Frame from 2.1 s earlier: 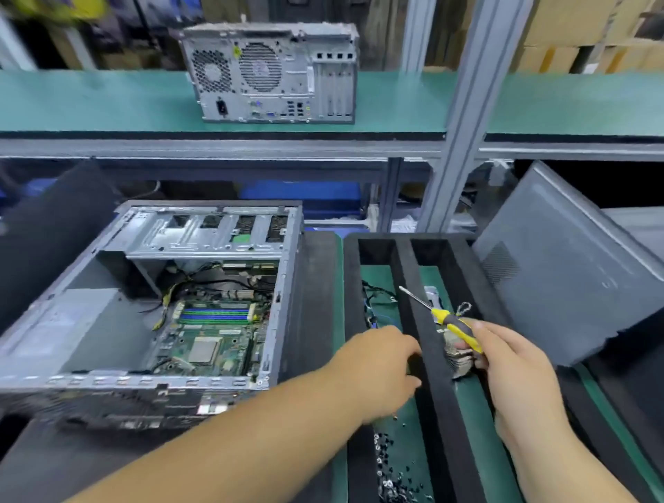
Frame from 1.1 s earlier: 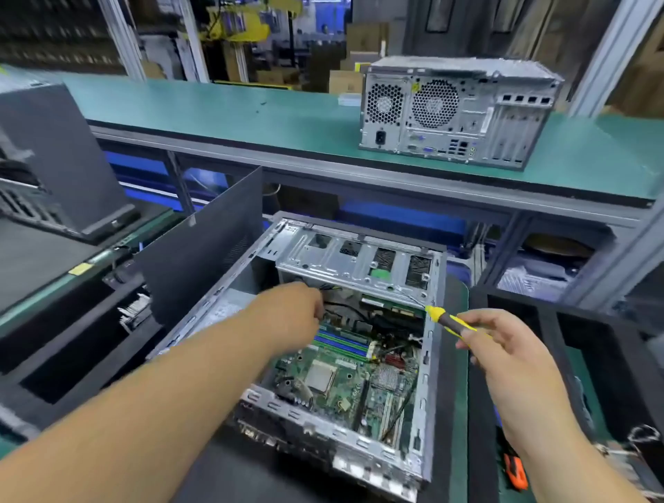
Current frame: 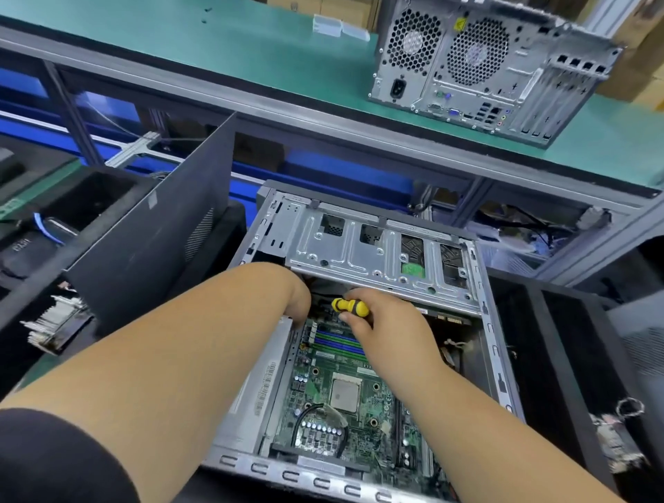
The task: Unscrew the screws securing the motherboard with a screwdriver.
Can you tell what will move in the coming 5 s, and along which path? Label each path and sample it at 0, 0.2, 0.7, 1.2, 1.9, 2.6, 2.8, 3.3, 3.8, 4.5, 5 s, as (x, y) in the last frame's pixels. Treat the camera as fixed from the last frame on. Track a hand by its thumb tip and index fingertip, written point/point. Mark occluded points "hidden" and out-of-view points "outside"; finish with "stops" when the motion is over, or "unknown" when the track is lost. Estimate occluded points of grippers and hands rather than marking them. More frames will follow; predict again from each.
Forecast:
yellow and black screwdriver: (348, 306) (344, 308) (330, 305) (324, 299) (319, 290) (323, 293) (325, 294) (323, 290) (323, 291) (323, 292) (327, 295)
left hand: (293, 323)/(296, 307) (294, 324)/(296, 308) (290, 318)/(283, 315) (288, 306)/(280, 312) (286, 304)/(281, 309) (296, 310)/(286, 307) (296, 309)/(290, 309) (295, 308)/(284, 310) (293, 306)/(288, 307) (291, 309)/(283, 311) (291, 312)/(285, 315)
right hand: (341, 312)/(343, 293) (338, 313)/(340, 298) (324, 308)/(331, 294) (320, 297)/(328, 289) (318, 285)/(328, 279) (310, 312)/(314, 296) (318, 297)/(335, 286) (311, 294)/(326, 281) (313, 294)/(319, 285) (311, 287)/(327, 282) (323, 295)/(329, 283)

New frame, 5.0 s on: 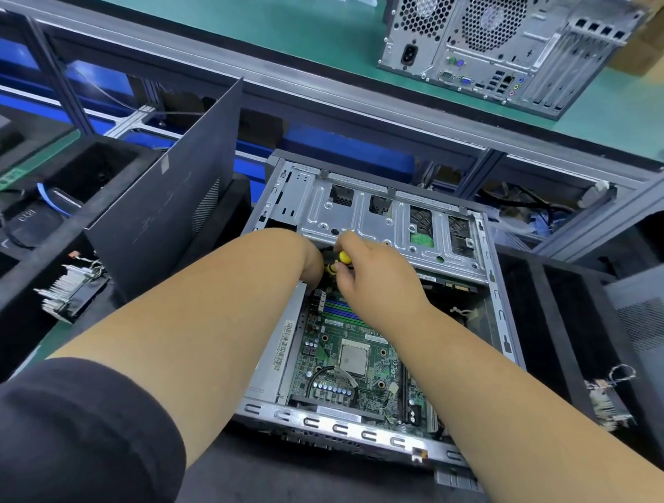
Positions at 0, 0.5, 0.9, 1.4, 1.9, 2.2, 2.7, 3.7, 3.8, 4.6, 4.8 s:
yellow and black screwdriver: (339, 262) (338, 258) (339, 259) (342, 263) (345, 266) (347, 265) (376, 259) (438, 278) (443, 282) outside outside
left hand: (301, 282)/(295, 283) (302, 282)/(295, 283) (302, 284)/(292, 285) (305, 284)/(298, 282) (299, 289)/(285, 286) (296, 283)/(288, 280) (296, 281)/(295, 274) (369, 289)/(366, 298) (370, 288)/(367, 299) (639, 409)/(649, 415) (643, 433)/(652, 437)
right hand: (335, 262)/(341, 251) (334, 261)/(344, 252) (336, 263)/(346, 249) (324, 273)/(335, 265) (338, 265)/(349, 260) (340, 265)/(351, 261) (378, 254)/(380, 254) (469, 267)/(463, 268) (477, 270)/(471, 274) outside outside

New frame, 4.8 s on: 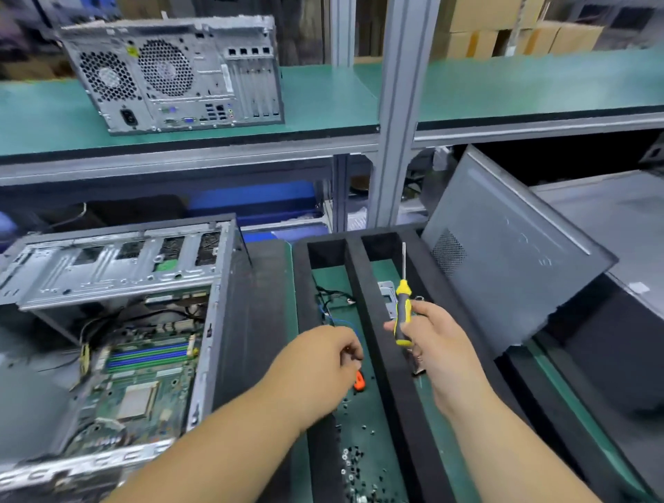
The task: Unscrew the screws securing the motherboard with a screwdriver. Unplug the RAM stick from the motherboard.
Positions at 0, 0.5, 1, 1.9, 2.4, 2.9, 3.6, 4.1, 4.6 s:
yellow and black screwdriver: (404, 299) (355, 332) (302, 372) hidden hidden hidden hidden hidden hidden
left hand: (352, 355)/(361, 355) (320, 348)/(335, 338) (186, 350)/(204, 339) (52, 349)/(70, 339) (75, 350)/(87, 358) (81, 342)/(92, 350) (83, 349)/(68, 360) (85, 347)/(81, 357) (85, 347)/(93, 353)
right hand: (405, 328)/(396, 305) (358, 366)/(353, 347) (303, 398)/(303, 387) (191, 288)/(178, 287) (108, 383)/(108, 391) (130, 407)/(133, 374) (129, 413)/(141, 381) (137, 414)/(136, 381) (132, 410)/(131, 384)

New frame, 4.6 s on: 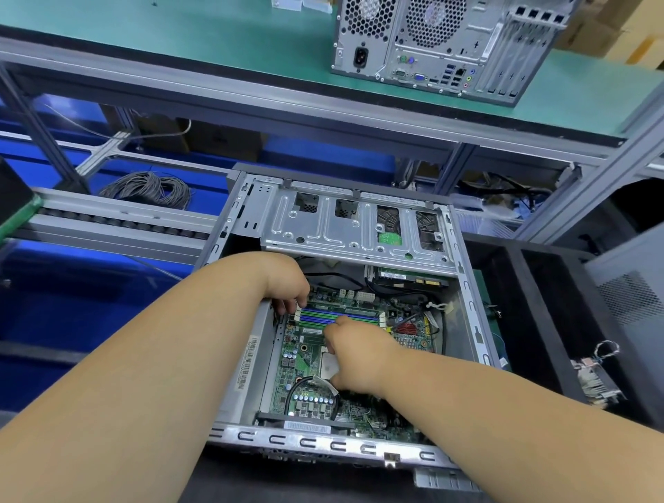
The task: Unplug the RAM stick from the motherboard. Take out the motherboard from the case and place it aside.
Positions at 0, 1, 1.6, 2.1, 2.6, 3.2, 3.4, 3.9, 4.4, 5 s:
square CPU chip: (330, 366) (333, 362) (572, 298) (584, 350) (520, 367) (480, 324) (473, 323) (469, 320) (464, 323) hidden
left hand: (305, 301)/(302, 307) (301, 293)/(296, 299) (449, 343)/(469, 352) (402, 358)/(419, 371) (388, 366)/(404, 379) (378, 365)/(396, 377) (380, 363)/(395, 375) (381, 365)/(394, 377) (378, 352)/(375, 359) (331, 306)/(331, 304)
right hand: (335, 374)/(336, 349) (338, 366)/(350, 354) (623, 289)/(546, 273) (638, 342)/(566, 329) (524, 368)/(513, 362) (491, 336)/(489, 327) (486, 337)/(481, 325) (483, 340)/(477, 317) (478, 337)/(464, 312) (442, 273)/(432, 280)

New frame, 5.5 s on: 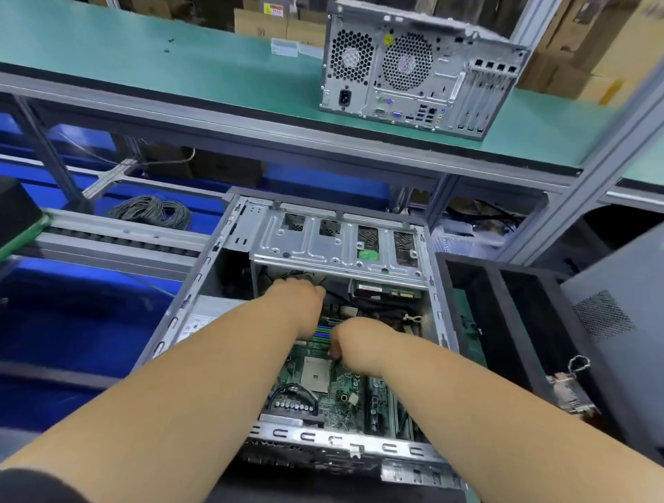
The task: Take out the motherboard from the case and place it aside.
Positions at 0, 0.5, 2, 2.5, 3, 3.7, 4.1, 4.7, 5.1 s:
green motherboard: (337, 373) (338, 374) (337, 366) (335, 356) (334, 350) (339, 347) (340, 348) (341, 333) (344, 326)
left hand: (303, 319)/(314, 292) (304, 344)/(317, 307) unknown
right hand: (349, 355)/(344, 354) (331, 380)/(334, 353) (364, 342)/(363, 313) (365, 343)/(363, 301) (364, 328)/(357, 296) (338, 377)/(346, 374) (347, 413)/(344, 399) (332, 397)/(333, 387) (327, 380)/(331, 364)

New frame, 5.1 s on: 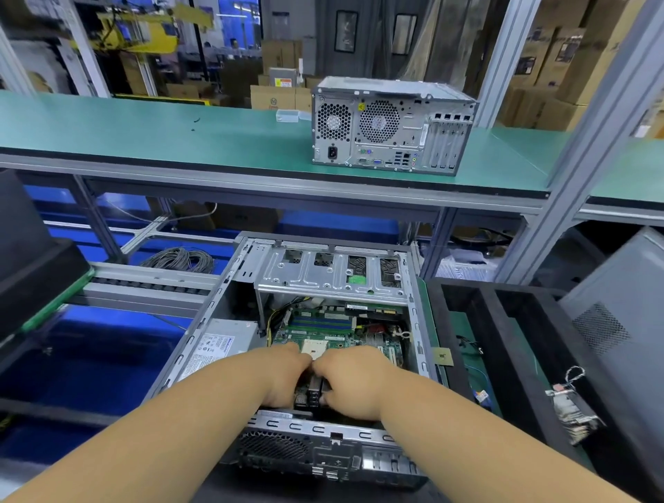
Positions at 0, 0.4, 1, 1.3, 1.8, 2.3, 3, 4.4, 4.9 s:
green motherboard: (334, 340) (323, 337) (337, 350) (336, 357) (332, 351) (329, 356) (325, 362) (323, 318) (548, 354)
black cable with orange connector: hidden hidden (368, 381) (366, 335) hidden hidden hidden hidden hidden
left hand: (286, 401)/(303, 372) (276, 354)/(297, 328) (276, 360)/(296, 339) (277, 369)/(296, 346) (276, 373)/(293, 354) (274, 377)/(290, 360) (266, 366)/(289, 353) (252, 307)/(252, 296) (411, 284)/(428, 279)
right hand: (319, 388)/(323, 375) (327, 341)/(324, 329) (382, 380)/(371, 371) (374, 334)/(378, 336) (393, 393)/(376, 355) (403, 382)/(373, 339) (373, 420)/(371, 371) (363, 314)/(354, 282) outside

